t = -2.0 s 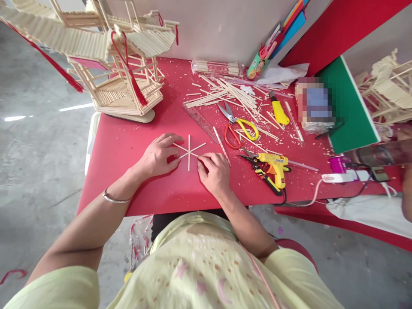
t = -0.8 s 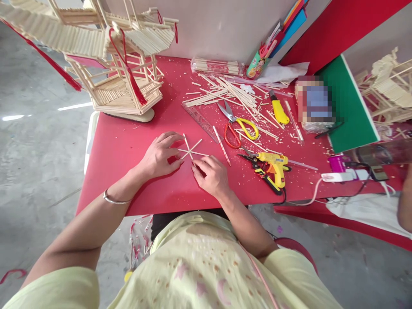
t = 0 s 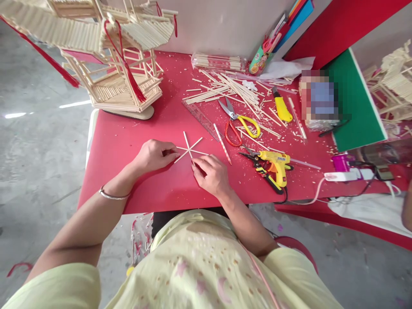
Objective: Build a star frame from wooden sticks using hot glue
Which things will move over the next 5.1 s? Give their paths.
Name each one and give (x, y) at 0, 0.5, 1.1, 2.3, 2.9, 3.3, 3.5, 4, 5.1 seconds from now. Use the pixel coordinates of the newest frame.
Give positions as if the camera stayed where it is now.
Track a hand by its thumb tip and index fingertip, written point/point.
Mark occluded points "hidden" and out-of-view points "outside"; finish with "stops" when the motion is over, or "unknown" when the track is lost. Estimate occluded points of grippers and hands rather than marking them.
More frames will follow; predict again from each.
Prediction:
left hand: (177, 154)/(176, 156) (176, 155)/(176, 155) (179, 158)/(186, 154) (177, 151)/(180, 153) (177, 150)/(182, 149) (178, 152)/(177, 155) (180, 154)/(180, 156) (175, 146)/(178, 146) (181, 155)/(189, 157)
right hand: (194, 166)/(190, 161) (194, 166)/(189, 161) (216, 155)/(205, 146) (199, 164)/(197, 161) (208, 162)/(199, 156) (205, 160)/(201, 154) (197, 164)/(197, 158) (193, 169)/(194, 165) (198, 162)/(199, 163)

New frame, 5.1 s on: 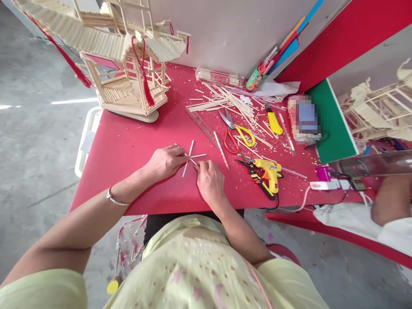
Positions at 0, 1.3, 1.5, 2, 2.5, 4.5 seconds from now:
short wooden stick: (195, 163) (197, 167) (205, 169) (212, 166) (213, 165) (179, 139)
left hand: (183, 159)/(190, 161) (184, 160)/(189, 162) (185, 160)/(190, 162) (200, 165)/(202, 162) (219, 163)/(213, 160) (183, 136)/(183, 129)
right hand: (199, 166)/(199, 167) (203, 166)/(200, 176) (210, 169)/(207, 177) (216, 167)/(208, 173) (237, 154)/(231, 149) (234, 141)/(239, 121)

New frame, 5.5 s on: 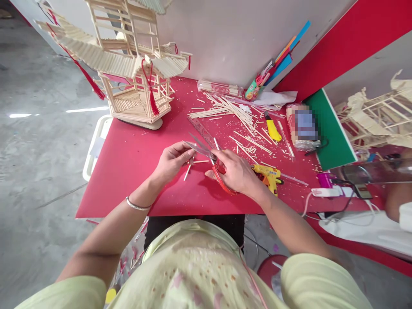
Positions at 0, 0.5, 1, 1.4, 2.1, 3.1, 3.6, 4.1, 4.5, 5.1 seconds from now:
short wooden stick: (192, 155) (193, 159) (195, 159) (194, 159) (194, 160) (196, 158) (200, 166) (201, 167) (203, 166) (199, 166)
scissors with red and yellow handles: (216, 163) (216, 165) (217, 169) (216, 170) (216, 170) (237, 137) stops
yellow hot glue gun: (269, 174) (269, 174) (269, 174) (269, 174) (269, 174) (269, 174) (269, 174) (274, 172) (244, 171) (234, 167)
left hand: (196, 151)/(195, 152) (199, 155)/(198, 155) (201, 157)/(198, 156) (201, 155)/(197, 159) (202, 158)/(198, 161) (202, 156)/(200, 157) (206, 163)/(203, 163) stops
right hand: (205, 172)/(209, 151) (205, 173)/(209, 155) (206, 175)/(210, 164) (206, 178)/(211, 160) (206, 176)/(211, 163) (259, 164)/(257, 164) (282, 179)/(281, 173) (271, 179)/(272, 178) (242, 180)/(240, 190) (232, 173)/(230, 181)

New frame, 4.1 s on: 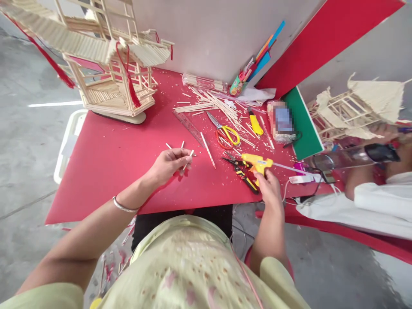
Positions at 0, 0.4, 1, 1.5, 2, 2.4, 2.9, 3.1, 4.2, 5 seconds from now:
yellow hot glue gun: (257, 164) (229, 163) (218, 157) (217, 156) (222, 154) (218, 156) stops
right hand: (255, 170)/(256, 170) (229, 171)/(227, 181) (219, 165)/(218, 173) (219, 163)/(217, 171) (224, 161)/(222, 171) (219, 163)/(218, 171) (218, 163)/(217, 171) (218, 162)/(216, 170) (218, 163)/(217, 173) (218, 164)/(217, 174)

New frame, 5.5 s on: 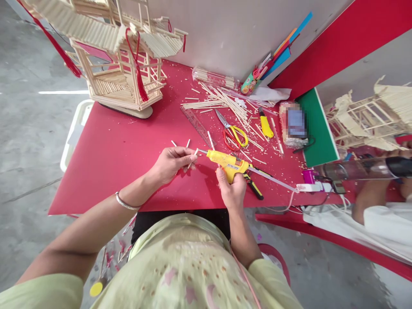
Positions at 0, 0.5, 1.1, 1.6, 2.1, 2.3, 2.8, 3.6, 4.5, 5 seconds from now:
short wooden stick: (193, 158) (194, 159) (194, 159) (194, 160) (190, 150) (183, 143) (194, 155) (191, 160) stops
yellow hot glue gun: (230, 164) (230, 164) (231, 164) (231, 165) (273, 175) (260, 170) stops
left hand: (200, 157)/(196, 158) (200, 158)/(197, 159) (201, 159)/(198, 159) (201, 159)/(198, 160) (195, 149)/(189, 151) (187, 142)/(182, 144) (197, 154)/(192, 156) (182, 156)/(185, 149) stops
right hand: (217, 170)/(222, 174) (215, 167)/(222, 173) (220, 171)/(222, 175) (220, 172)/(222, 177) (266, 176)/(263, 183) (260, 173)/(262, 183) (188, 169)/(196, 160) (198, 164)/(196, 166) (196, 166)/(193, 166) (191, 166)/(190, 167)

